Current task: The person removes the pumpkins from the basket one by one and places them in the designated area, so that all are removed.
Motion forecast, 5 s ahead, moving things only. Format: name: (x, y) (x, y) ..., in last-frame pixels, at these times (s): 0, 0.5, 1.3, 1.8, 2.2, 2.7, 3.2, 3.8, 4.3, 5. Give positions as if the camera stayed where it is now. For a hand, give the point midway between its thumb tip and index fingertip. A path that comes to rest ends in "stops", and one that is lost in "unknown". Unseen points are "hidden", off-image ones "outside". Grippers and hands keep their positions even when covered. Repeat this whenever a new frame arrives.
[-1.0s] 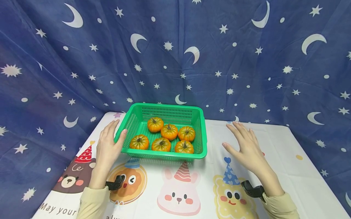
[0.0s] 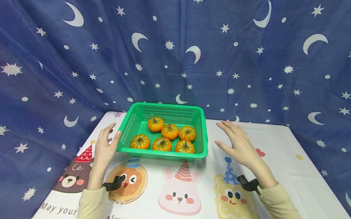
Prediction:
left hand: (117, 128) (117, 131) (117, 135) stops
right hand: (216, 133) (209, 131) (200, 130) (194, 134) (189, 137) (187, 141) (183, 146) stops

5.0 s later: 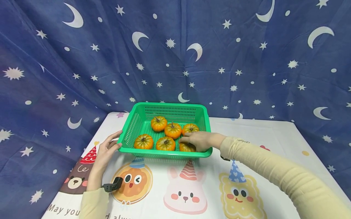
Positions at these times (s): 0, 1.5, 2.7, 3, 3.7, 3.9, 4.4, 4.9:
small orange pumpkin: (188, 147) (191, 138) (199, 134) (204, 133) (219, 130) (222, 129) (228, 128) (230, 128)
right hand: (185, 147) (187, 139) (195, 134) (201, 134) (216, 130) (219, 130) (226, 129) (227, 128)

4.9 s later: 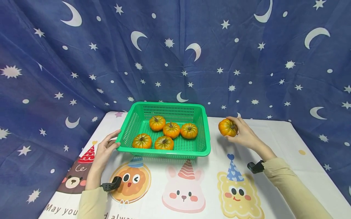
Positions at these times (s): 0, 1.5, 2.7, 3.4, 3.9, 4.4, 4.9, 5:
small orange pumpkin: (228, 127) (223, 130) stops
right hand: (225, 128) (222, 129) (223, 127) (223, 127) (226, 125) (226, 122) (221, 118) (219, 117)

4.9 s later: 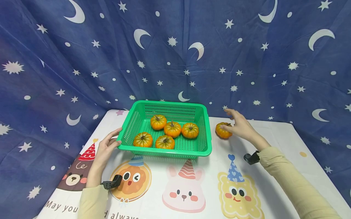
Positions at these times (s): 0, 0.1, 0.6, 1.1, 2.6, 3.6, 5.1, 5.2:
right hand: (222, 118) (221, 117) (209, 116) (199, 117) (184, 121) (186, 130) stops

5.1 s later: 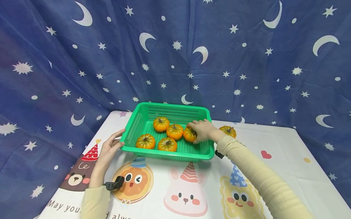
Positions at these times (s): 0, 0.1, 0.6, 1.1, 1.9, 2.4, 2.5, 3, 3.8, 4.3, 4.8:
small orange pumpkin: (191, 134) (190, 134) (189, 133) (191, 130) (198, 128) (205, 127) (206, 126) (216, 127) (228, 131) (236, 130) (242, 129)
right hand: (189, 135) (189, 135) (187, 134) (188, 131) (195, 128) (202, 127) (204, 127) (213, 127) (226, 131) (235, 129) (241, 128)

